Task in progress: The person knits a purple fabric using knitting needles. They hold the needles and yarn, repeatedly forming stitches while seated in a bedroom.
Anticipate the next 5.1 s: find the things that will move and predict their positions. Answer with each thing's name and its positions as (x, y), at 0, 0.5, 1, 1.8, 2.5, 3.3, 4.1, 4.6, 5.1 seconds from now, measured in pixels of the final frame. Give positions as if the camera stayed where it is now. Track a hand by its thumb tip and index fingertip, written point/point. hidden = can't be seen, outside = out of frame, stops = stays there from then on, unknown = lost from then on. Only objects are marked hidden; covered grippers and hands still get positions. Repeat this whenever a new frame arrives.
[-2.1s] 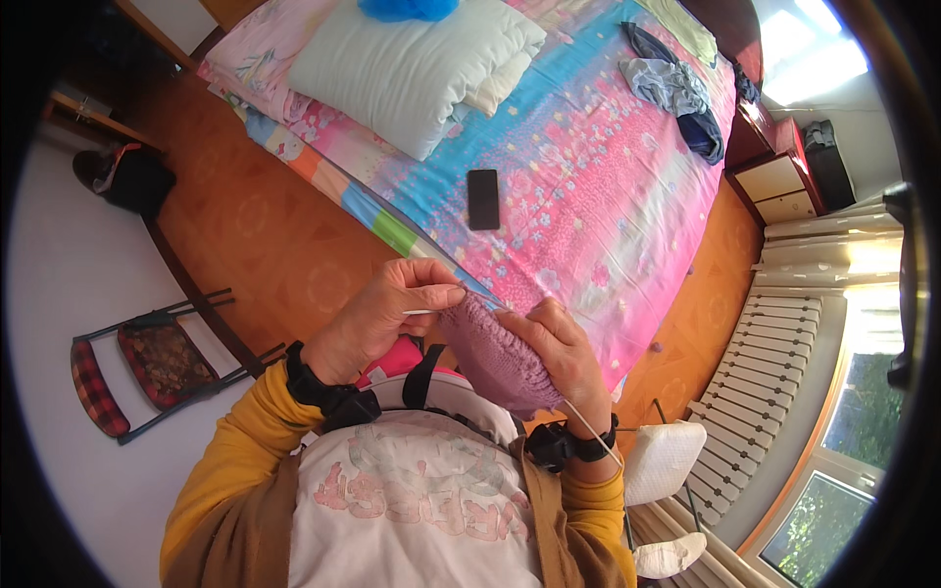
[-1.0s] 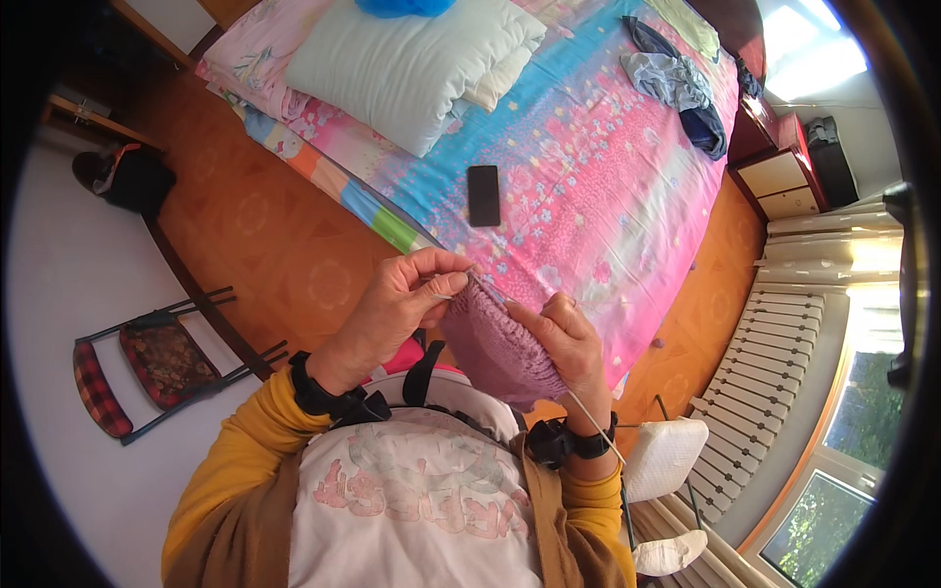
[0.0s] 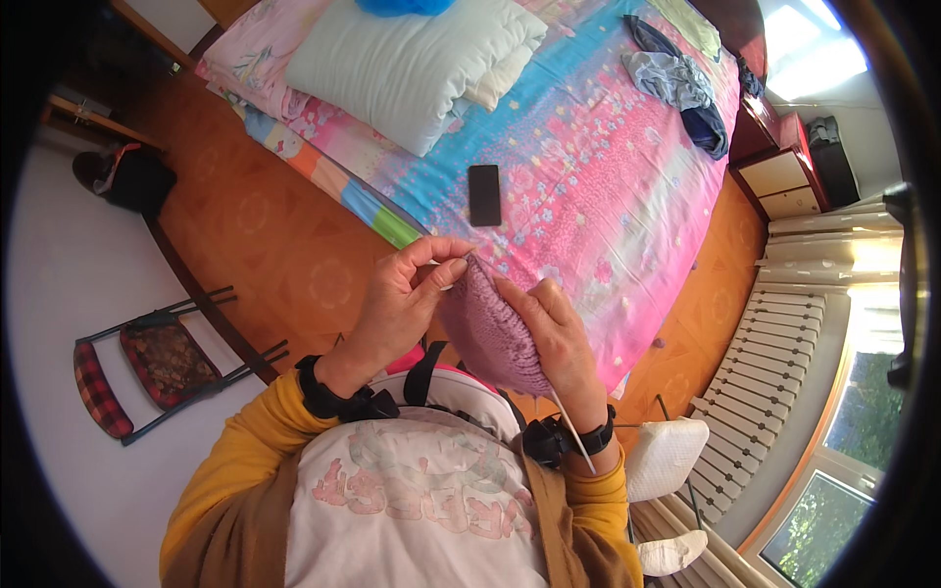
purple knitted fabric: (491, 329) (491, 353) (494, 348) (494, 374) (494, 360) (496, 341) (487, 347) (489, 385) (486, 337)
metal knitting needle: (541, 375) (537, 391) (552, 383) (564, 387) (551, 383) (539, 374) (536, 384) (521, 416) (544, 369)
metal knitting needle: (445, 287) (441, 319) (430, 309) (432, 308) (433, 306) (439, 320) (462, 336) (477, 346) hidden
left hand: (460, 265)/(469, 255) (470, 295)/(481, 298) (453, 291)/(467, 286) (460, 316)/(476, 311) (444, 286)/(461, 294) (457, 298)/(473, 292) (456, 277)/(465, 267) (485, 323)/(492, 325) (449, 270)/(462, 262)
right hand: (512, 330)/(498, 280) (504, 330)/(493, 292) (515, 348)/(502, 312) (508, 358)/(497, 319) (508, 352)/(496, 314) (518, 343)/(511, 307) (509, 351)/(499, 307) (486, 352)/(486, 299) (511, 333)/(496, 287)

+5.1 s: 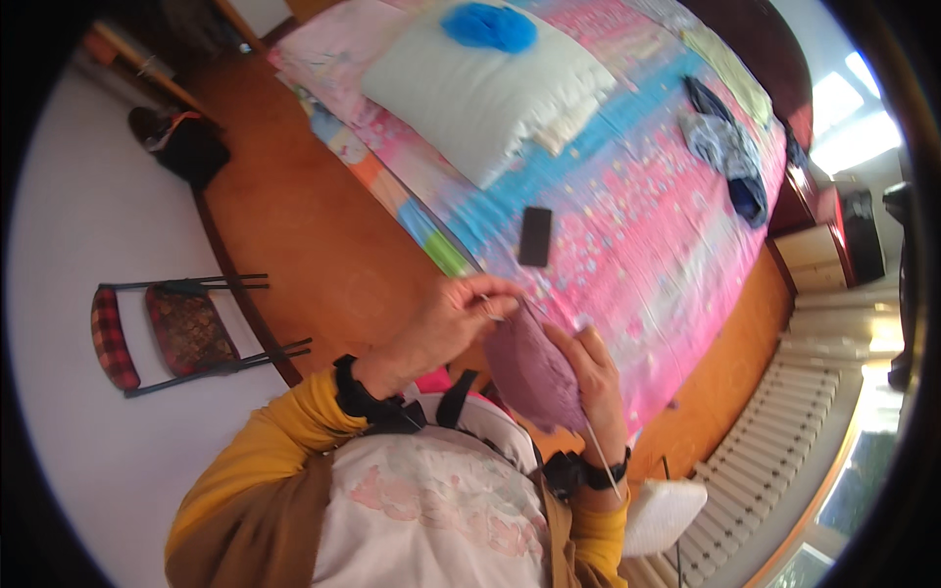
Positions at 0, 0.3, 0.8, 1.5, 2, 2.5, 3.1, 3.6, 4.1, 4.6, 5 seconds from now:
purple knitted fabric: (531, 370) (524, 387) (524, 391) (532, 396) (522, 389) (532, 383) (528, 389) (540, 371) (531, 380) (534, 399) (534, 374)
metal knitting needle: (579, 407) (595, 410) (572, 429) (596, 418) (576, 421) (578, 418) (580, 421) (579, 406) (576, 415) (571, 439) (576, 417)
metal knitting needle: hidden hidden hidden hidden hidden (497, 331) (506, 336) (513, 340) hidden hidden hidden
left hand: (509, 303)/(520, 298) (524, 326)/(535, 331) (522, 337)/(524, 344) (498, 334)/(511, 333) (508, 333)/(522, 334) (500, 316)/(515, 328) (518, 331)/(522, 334) (515, 323)/(528, 324) (514, 309)/(524, 309) (530, 343)/(534, 346) (513, 306)/(524, 298)
right hand: (555, 371)/(549, 326) (551, 370)/(549, 339) (552, 365)/(553, 331) (547, 393)/(545, 360) (541, 374)/(548, 337) (544, 381)/(540, 342) (547, 373)/(549, 334) (558, 373)/(561, 333) (551, 375)/(550, 336) (539, 367)/(556, 329) (551, 375)/(545, 332)

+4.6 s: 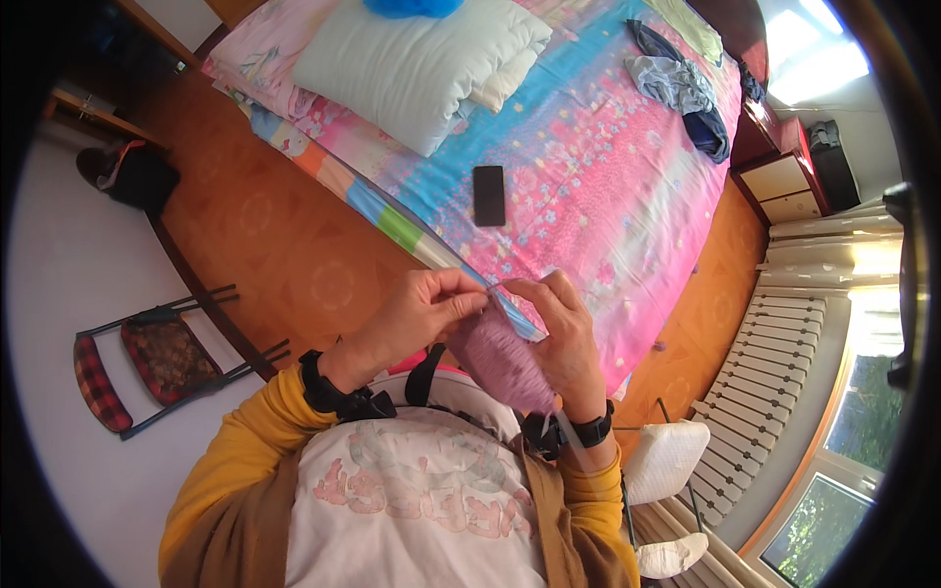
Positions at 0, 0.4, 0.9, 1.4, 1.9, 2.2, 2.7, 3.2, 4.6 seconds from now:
purple knitted fabric: (500, 360) (494, 334) (491, 366) (499, 343) (504, 364) (508, 359) (498, 353) (492, 344) (477, 340)
metal knitting needle: (547, 397) (547, 372) (524, 391) (558, 372) (574, 360) (577, 358) (549, 378) (552, 375) (538, 364)
left hand: (484, 301)/(490, 304) (460, 265)/(471, 256) (483, 298)/(489, 304) (456, 281)/(472, 278) (463, 306)/(480, 306) (455, 295)/(474, 293) (468, 299)/(489, 299) (459, 291)/(479, 288) (447, 258)/(461, 272)
right hand: (500, 325)/(510, 282) (513, 331)/(498, 287) (494, 338)/(493, 284) (515, 338)/(505, 299) (511, 342)/(499, 311) (515, 343)/(507, 313) (498, 335)/(498, 297) (514, 338)/(500, 300) (509, 341)/(520, 307)

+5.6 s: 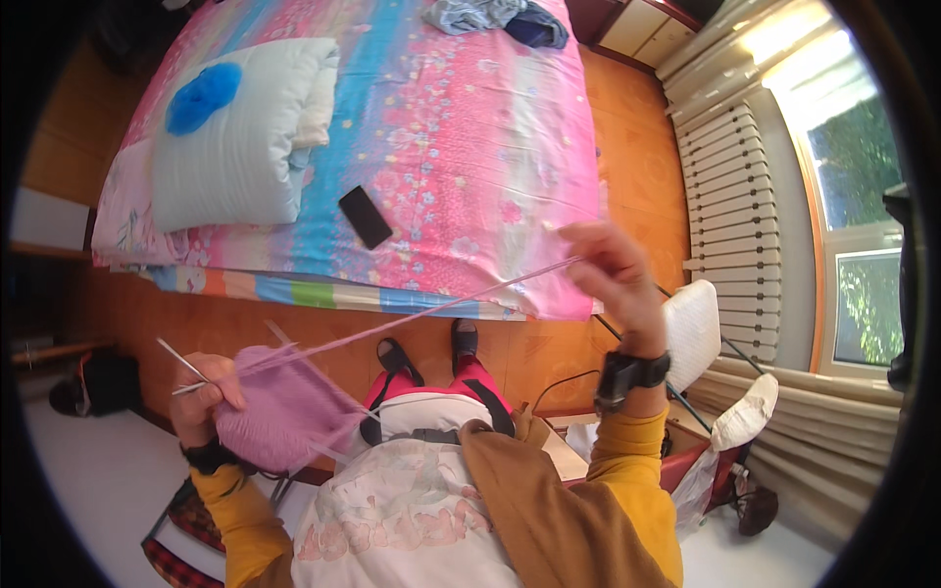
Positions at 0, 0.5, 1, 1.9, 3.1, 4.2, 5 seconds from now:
purple knitted fabric: (284, 409) (208, 265) (310, 255) (287, 317) (361, 286) (310, 334) (327, 345)
metal knitting needle: hidden hidden hidden (321, 284) hidden (410, 304) (438, 326)
left hand: (211, 385)/(231, 403) (147, 299)/(145, 278) (249, 283)/(269, 260) (345, 321)/(325, 271) (375, 322)/(374, 300) (290, 300)/(302, 285) (319, 310)/(327, 291)
right hand: (565, 271)/(561, 237) (679, 237)/(691, 218) (328, 344)/(317, 321) (327, 299)/(343, 298) (366, 304)/(380, 320) (376, 312)/(358, 293) (368, 328)/(366, 312)

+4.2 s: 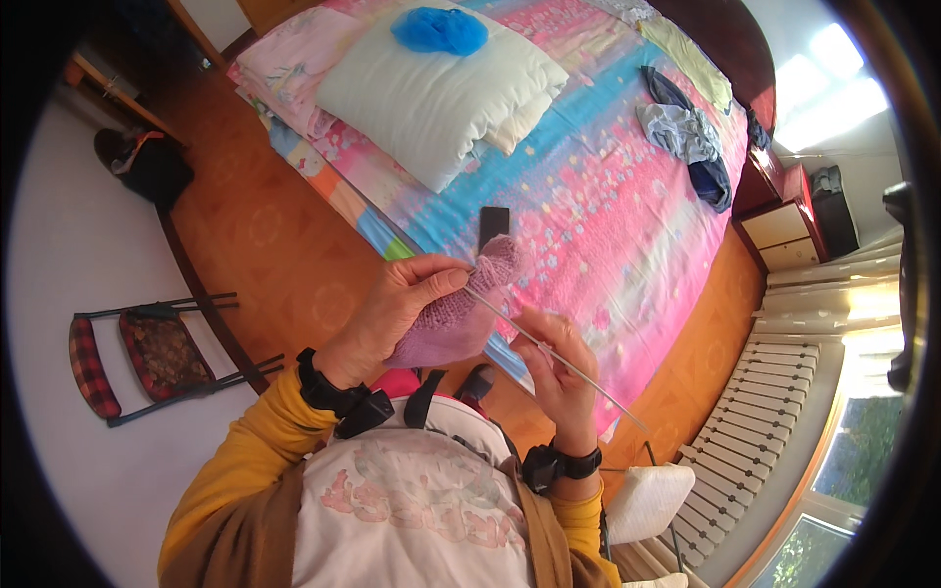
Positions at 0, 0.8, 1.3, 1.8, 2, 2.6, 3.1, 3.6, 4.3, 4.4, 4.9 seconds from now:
purple knitted fabric: (453, 316) (460, 335) (467, 333) (471, 342) (489, 324) (485, 327) (490, 300) (463, 342) (460, 343) (460, 343) (460, 361)
metal knitting needle: (556, 356) (563, 386) (553, 377) (533, 383) (542, 396) (541, 399) (520, 378) (555, 391) (567, 383) (571, 383) (588, 372)
left hand: (461, 278)/(475, 273) (478, 305)/(491, 294) (477, 291)/(492, 280) (482, 295)/(490, 287) (490, 315)/(496, 310) (496, 308)/(502, 299) (493, 272)/(501, 253) (491, 297)/(501, 296) (487, 310)/(497, 305) (487, 314)/(497, 309) (489, 331)/(503, 329)
right hand: (523, 342)/(522, 318) (507, 349)/(514, 335) (524, 342)/(518, 328) (498, 343)/(513, 310) (486, 352)/(539, 286) (498, 349)/(528, 308) (505, 315)/(512, 291) (510, 338)/(522, 317) (529, 350)/(530, 326) (532, 352)/(532, 329) (533, 353)/(525, 338)

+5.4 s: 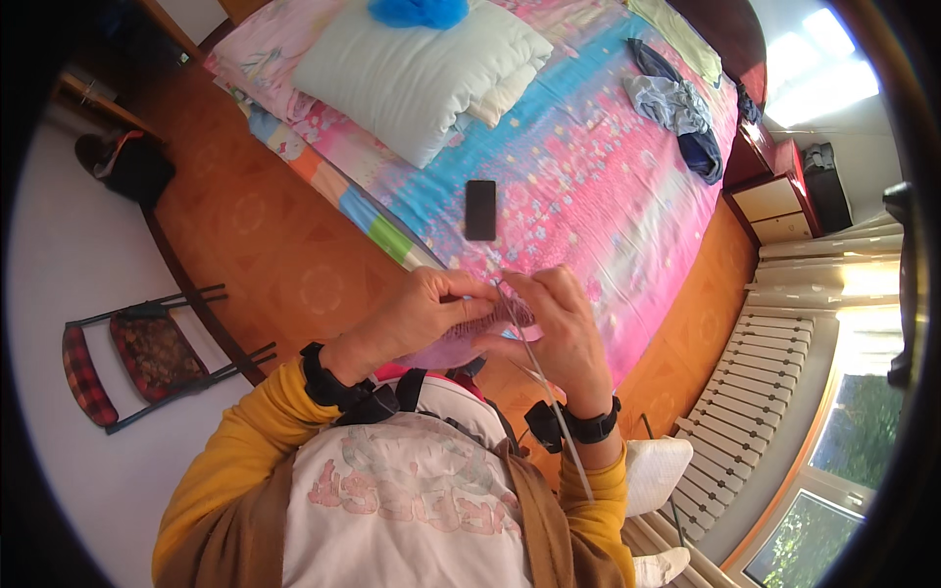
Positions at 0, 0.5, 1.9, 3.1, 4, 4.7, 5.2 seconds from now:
purple knitted fabric: (463, 335) (449, 326) (460, 327) (458, 340) (445, 343) (442, 322) (452, 328)
metal knitting needle: (545, 385) (572, 366) (555, 382) (552, 380) (578, 360) (564, 366) (545, 375)
left hand: (489, 306)/(501, 303) (475, 284)/(488, 287) (473, 276)/(488, 266) (483, 292)/(495, 294) (479, 307)/(494, 304) (465, 281)/(483, 291) (478, 287)/(481, 280)
right hand: (483, 339)/(506, 286) (527, 329)/(514, 308) (507, 324)/(509, 299) (500, 322)/(512, 289) (508, 338)/(513, 314) (514, 334)/(513, 315) (509, 330)/(510, 302)

